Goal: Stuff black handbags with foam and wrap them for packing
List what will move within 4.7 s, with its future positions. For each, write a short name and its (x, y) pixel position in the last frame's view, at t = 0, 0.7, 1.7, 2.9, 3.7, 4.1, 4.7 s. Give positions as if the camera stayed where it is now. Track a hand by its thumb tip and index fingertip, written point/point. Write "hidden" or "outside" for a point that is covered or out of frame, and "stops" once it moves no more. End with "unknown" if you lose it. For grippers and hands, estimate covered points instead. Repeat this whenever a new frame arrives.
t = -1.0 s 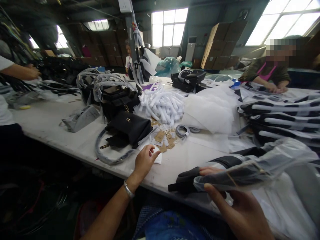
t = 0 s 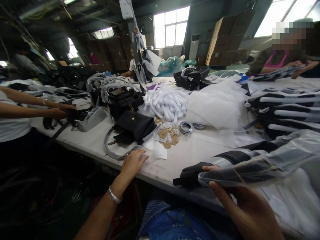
black handbag wrapped in foam: (233, 167) (221, 172) (219, 169) (211, 168) (213, 167) (215, 167) (218, 163)
small translucent protective sleeve: (147, 158) (148, 181) (167, 195) (153, 205) (152, 209) (163, 204) (174, 189)
left hand: (147, 157)/(147, 153) (158, 164)/(156, 162) (175, 186)/(177, 182) (157, 198)/(157, 183) (159, 200)/(159, 183) (171, 189)/(169, 173) (185, 172)/(182, 158)
right hand: (210, 184)/(207, 171) (210, 183)/(208, 170) (217, 186)/(221, 174) (176, 187)/(177, 199) (176, 186)/(177, 198) (180, 186)/(180, 200) (184, 181)/(183, 176)

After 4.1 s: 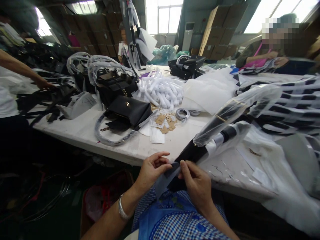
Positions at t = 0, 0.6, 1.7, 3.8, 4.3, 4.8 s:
black handbag wrapped in foam: (215, 143) (219, 138) (222, 135) hidden (217, 142) (216, 140)
small translucent protective sleeve: (166, 180) (175, 165) (183, 156) hidden (179, 158) (177, 163)
piece of clear tape: hidden hidden hidden outside (231, 183) (187, 156)
left hand: (172, 167)/(169, 154) (187, 149)/(182, 138) (180, 166)/(191, 161) unknown
right hand: (181, 163)/(181, 176) (186, 158)/(183, 155) (193, 149)/(187, 162) outside (253, 189)/(247, 187) (189, 152)/(188, 158)

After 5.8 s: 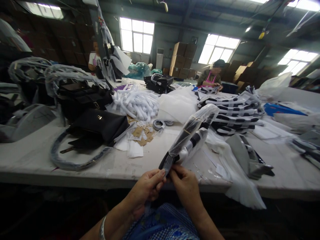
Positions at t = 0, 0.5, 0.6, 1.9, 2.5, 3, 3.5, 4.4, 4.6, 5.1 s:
black handbag wrapped in foam: (186, 147) (185, 145) (186, 144) (183, 149) (183, 149) (188, 151) (190, 152) (191, 151) (191, 151) (187, 148)
small translucent protective sleeve: (163, 172) (165, 171) (164, 170) (157, 179) stops
coiled strap in plastic: (158, 125) (158, 125) (158, 125) (158, 125) (172, 120) (195, 112) (196, 113) (197, 114) (196, 114) (191, 111)
small wrapping strip: hidden hidden hidden hidden hidden hidden hidden hidden (219, 152) (220, 139)
left hand: (166, 170)/(166, 182) (166, 170)/(165, 182) (165, 170)/(164, 181) (159, 139)/(160, 137) unknown
right hand: (169, 168)/(164, 168) (166, 171)/(160, 166) (165, 181)/(160, 163) (209, 142)/(211, 136) (209, 142)/(203, 136) (217, 102)/(205, 111) (208, 105)/(203, 107) (214, 159)/(215, 158) (210, 160)/(212, 159) (219, 133)/(211, 134)

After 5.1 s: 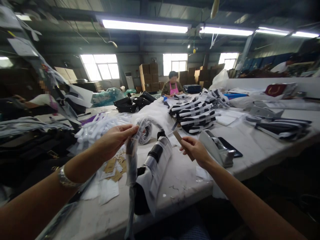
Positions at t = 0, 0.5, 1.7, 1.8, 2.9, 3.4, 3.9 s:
black handbag wrapped in foam: (151, 170) (151, 172) (150, 176) (150, 176) (149, 183) stops
coiled strap in plastic: (145, 131) (152, 131) (149, 130) (150, 130) (154, 132) (152, 132) (155, 130)
small wrapping strip: (183, 145) (157, 132) (140, 127) (140, 127) (147, 131) (146, 130) (149, 130)
left hand: (142, 127)/(144, 131) (150, 130)/(153, 130) unknown
right hand: (180, 140)/(177, 142) (149, 132)/(152, 134) (149, 128)/(150, 134) (149, 128)/(150, 134) unknown

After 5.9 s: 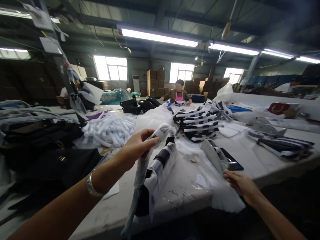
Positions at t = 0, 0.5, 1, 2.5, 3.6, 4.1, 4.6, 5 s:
black handbag wrapped in foam: (155, 173) (156, 176) (155, 178) (156, 179) (168, 166) (163, 172) stops
coiled strap in plastic: (165, 133) (172, 133) (175, 135) (173, 137) hidden hidden hidden hidden
small wrapping strip: (160, 134) (166, 133) (169, 135) (167, 136) (175, 127) (172, 126) stops
piece of clear tape: (226, 169) (168, 139) (171, 139) (169, 142) hidden hidden hidden hidden
left hand: (162, 138)/(161, 133) (172, 142)/(167, 138) (172, 144)/(169, 141) (167, 143)/(165, 137) (152, 173)/(160, 166) (142, 167)/(144, 164) (127, 155)/(126, 151) (116, 140)/(114, 141)
right hand: (221, 167)/(226, 171) (169, 136)/(169, 147) (171, 140)/(170, 152) (177, 141)/(172, 144) (171, 160)/(174, 149) (177, 177)/(176, 165) (179, 185)/(175, 174) (169, 183)/(163, 173)

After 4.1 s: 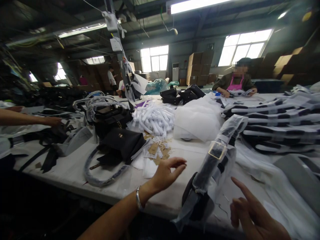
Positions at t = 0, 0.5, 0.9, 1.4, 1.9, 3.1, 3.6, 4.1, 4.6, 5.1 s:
brown hang tag with string: hidden (158, 150) (159, 147) (155, 137) (157, 136) (153, 131) (154, 132) (170, 144) (165, 148) (186, 158)
brown and white hang tag: hidden hidden hidden (157, 153) (152, 159) (152, 187) stops
left hand: (184, 165)/(185, 162) (165, 145)/(165, 142) (158, 130)/(156, 130) (153, 112)/(151, 110) (152, 102)/(152, 100) (152, 104)/(149, 106) (157, 96)/(155, 97) (160, 107)/(157, 105) (162, 127)/(165, 129) (149, 126)/(149, 134)
right hand: (236, 199)/(232, 179) (240, 212)/(231, 191) (231, 207)/(219, 186) (173, 147)/(166, 139) (158, 136)/(155, 129) (159, 131)/(157, 132) (158, 121)/(156, 120) (164, 132)/(163, 131) (172, 137)/(165, 120) (175, 148)/(168, 123)

